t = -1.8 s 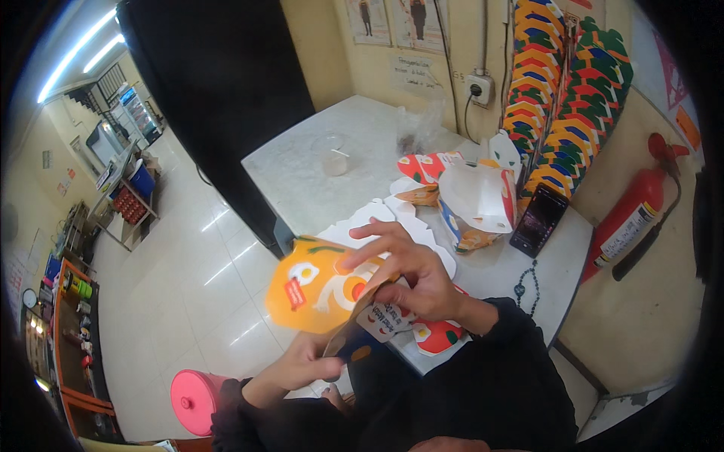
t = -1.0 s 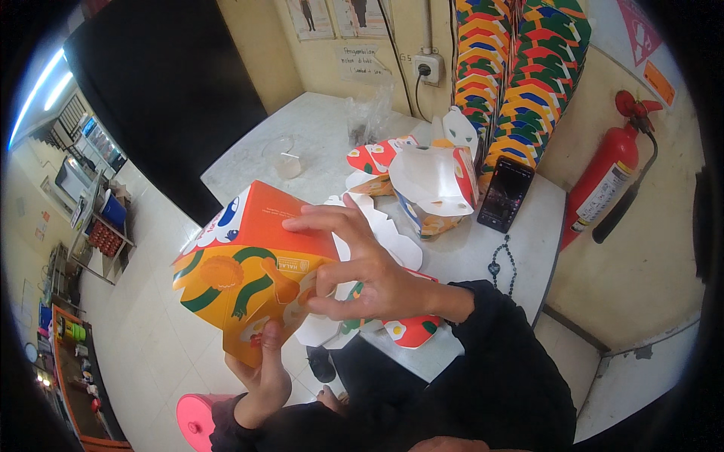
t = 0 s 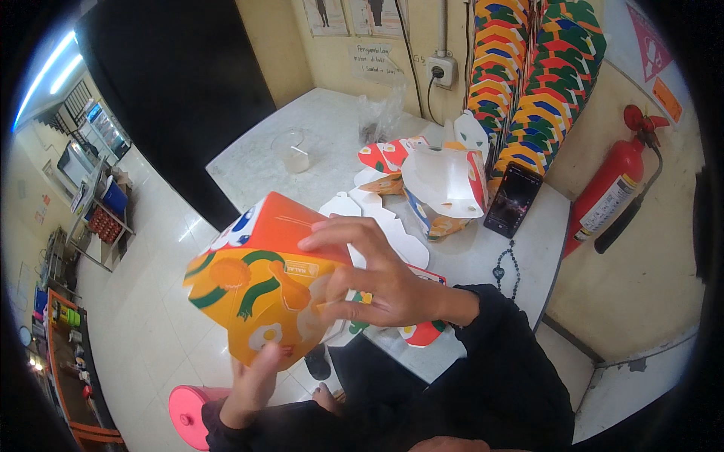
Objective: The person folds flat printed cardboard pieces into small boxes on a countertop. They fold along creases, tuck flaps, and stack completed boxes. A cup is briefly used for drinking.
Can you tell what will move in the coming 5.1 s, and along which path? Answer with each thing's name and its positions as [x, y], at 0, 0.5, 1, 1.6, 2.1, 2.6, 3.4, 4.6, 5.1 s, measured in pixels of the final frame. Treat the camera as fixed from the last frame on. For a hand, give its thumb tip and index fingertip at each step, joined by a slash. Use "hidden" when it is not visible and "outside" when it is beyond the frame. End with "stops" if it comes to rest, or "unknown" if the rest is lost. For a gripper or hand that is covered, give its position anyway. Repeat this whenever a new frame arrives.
colorful printed cardboard box: [267, 277] [281, 305] [270, 274] [286, 264] [334, 315] [312, 311] [314, 315] [315, 324] [293, 323]
left hand: [278, 347]/[273, 309] [287, 355]/[285, 309] [297, 344]/[291, 296] [312, 339]/[317, 293] [293, 321]/[319, 299] [305, 321]/[301, 296] [309, 330]/[296, 295] [308, 329]/[294, 298] [300, 320]/[285, 308]
right hand: [323, 321]/[333, 301] [323, 327]/[302, 268] [331, 301]/[298, 240] [338, 314]/[302, 249] [335, 293]/[319, 282] [324, 324]/[307, 309] [336, 316]/[309, 306] [327, 305]/[295, 298] [311, 334]/[280, 281]

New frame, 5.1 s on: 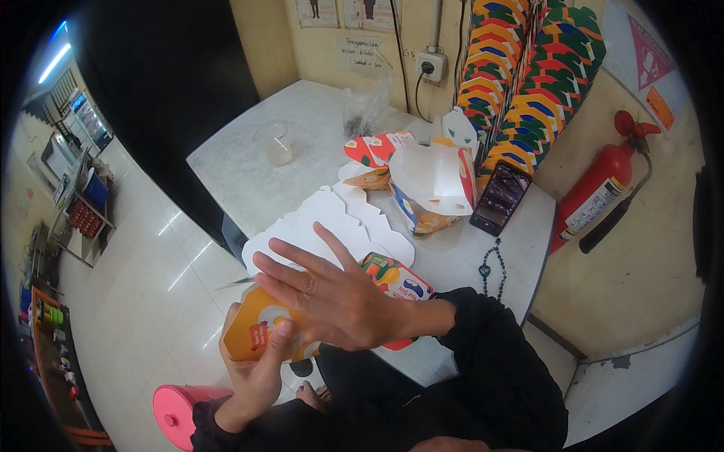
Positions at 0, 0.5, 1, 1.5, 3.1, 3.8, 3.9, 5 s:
colorful printed cardboard box: [277, 324] [280, 316] [285, 305] [358, 167] [389, 122] stops
folded box with red face flap: [396, 285] [396, 285] [396, 285] [396, 285] [400, 295] [448, 111] stops
left hand: [285, 323]/[268, 310] [302, 352]/[277, 340] [317, 355]/[303, 345] [309, 335]/[220, 303] [322, 317]/[287, 246] [295, 324]/[253, 255] [291, 320]/[249, 252] [287, 147]/[255, 140]
right hand: [297, 337]/[263, 281] [320, 336]/[266, 292] [338, 356]/[279, 256] [350, 231]/[411, 137] [405, 330]/[377, 289] [495, 116]/[516, 91] [486, 130]/[510, 102] [357, 277]/[346, 268]

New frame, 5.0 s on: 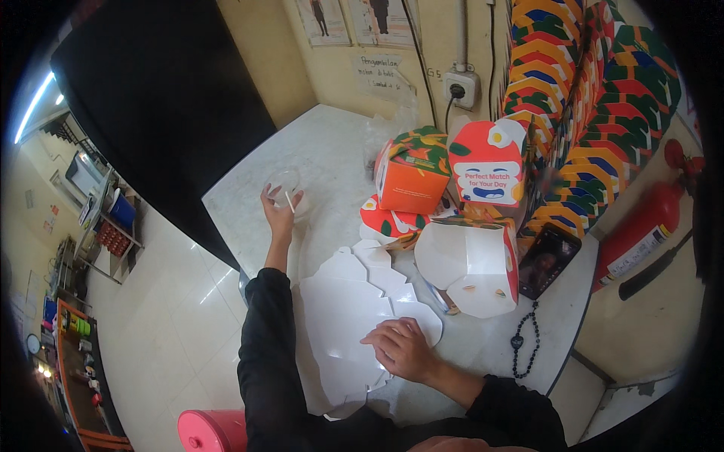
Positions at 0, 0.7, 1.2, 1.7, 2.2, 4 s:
clear plastic cup with straw: [286, 194] [335, 392] [388, 449] [394, 450] outside outside
left hand: [304, 194]/[269, 185] [358, 410]/[316, 333] outside/[385, 402] outside/[389, 405] outside/[428, 425] outside/[433, 423]

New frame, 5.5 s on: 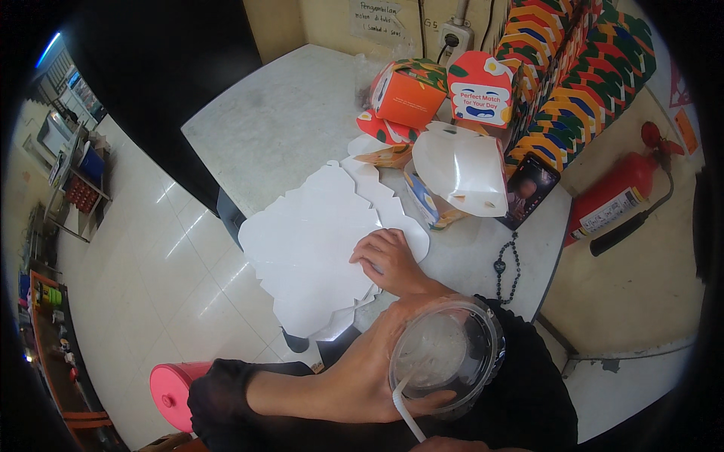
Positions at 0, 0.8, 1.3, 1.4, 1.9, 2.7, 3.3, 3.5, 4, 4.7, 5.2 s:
clear plastic cup with straw: [443, 354] [442, 352] [424, 333] [414, 317] [232, 150] [242, 133] stops
printed box blank with white inside: [310, 246] [310, 246] [310, 246] [310, 246] [310, 246] [310, 246] [310, 246] [310, 246] [312, 248] [319, 250] [350, 258]
left hand: [448, 397]/[450, 297] [449, 395]/[448, 295] [439, 380]/[428, 280] [426, 360]/[403, 258] [247, 138]/[214, 133] [206, 254]/[194, 237] [222, 364]/[220, 345] [263, 299]/[260, 273] [308, 339]/[300, 339] [342, 339]/[348, 305] [297, 330]/[290, 306]

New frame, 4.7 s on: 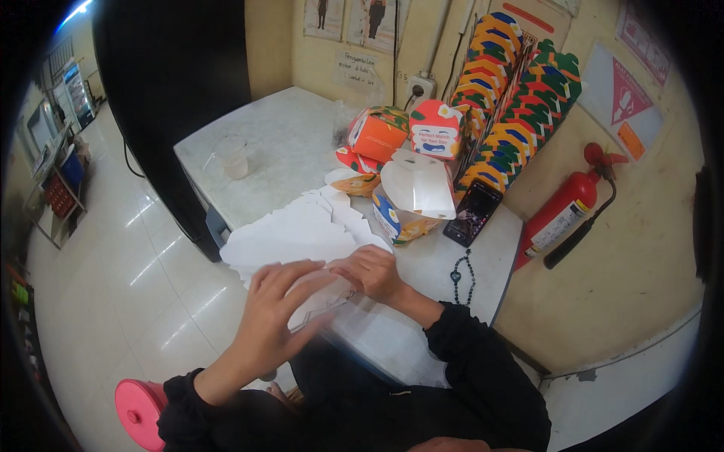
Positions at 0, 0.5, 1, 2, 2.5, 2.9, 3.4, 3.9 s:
printed box blank with white inside: [300, 254] [330, 251] [316, 228] [265, 282] [279, 317] [264, 296] [267, 307] [290, 204]
left hand: [323, 316]/[329, 279] [285, 304]/[280, 287] [278, 294]/[286, 269] [262, 307]/[251, 274] [267, 313]/[244, 271] [266, 316]/[238, 274] [267, 326]/[243, 289] [284, 302]/[274, 265]
right hand: [334, 274]/[336, 267] [283, 262]/[280, 246] [282, 285]/[275, 218] [286, 311]/[273, 291] [284, 296]/[268, 278] [274, 295]/[252, 272] [298, 285]/[275, 268] [343, 202]/[366, 146]

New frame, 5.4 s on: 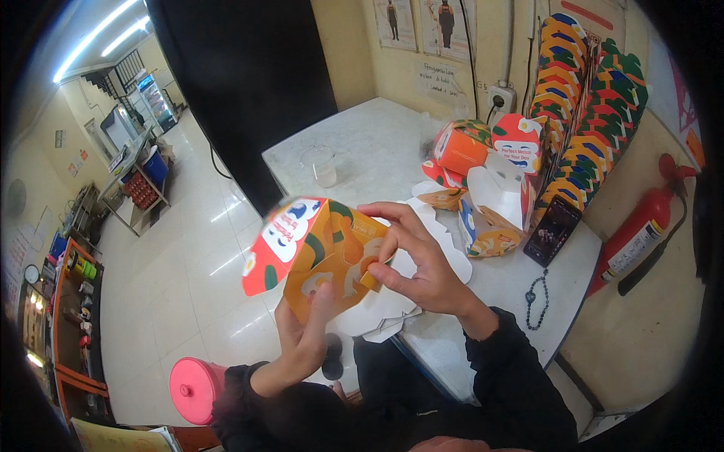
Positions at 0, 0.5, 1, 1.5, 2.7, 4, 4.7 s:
printed box blank with white inside: [319, 255] [330, 253] [327, 286] [333, 256] [337, 258] [326, 238] [327, 288]
left hand: [322, 289]/[325, 272] [338, 294]/[332, 271] [334, 361]/[338, 311] [371, 369]/[380, 328] [351, 331]/[368, 292] [327, 302]/[308, 264] [325, 339]/[337, 302]
right hand: [368, 277]/[382, 267] [369, 266]/[387, 254] [369, 305]/[371, 276] [366, 316]/[358, 225] [354, 311]/[341, 266] [368, 275]/[386, 264] [362, 307]/[352, 240]

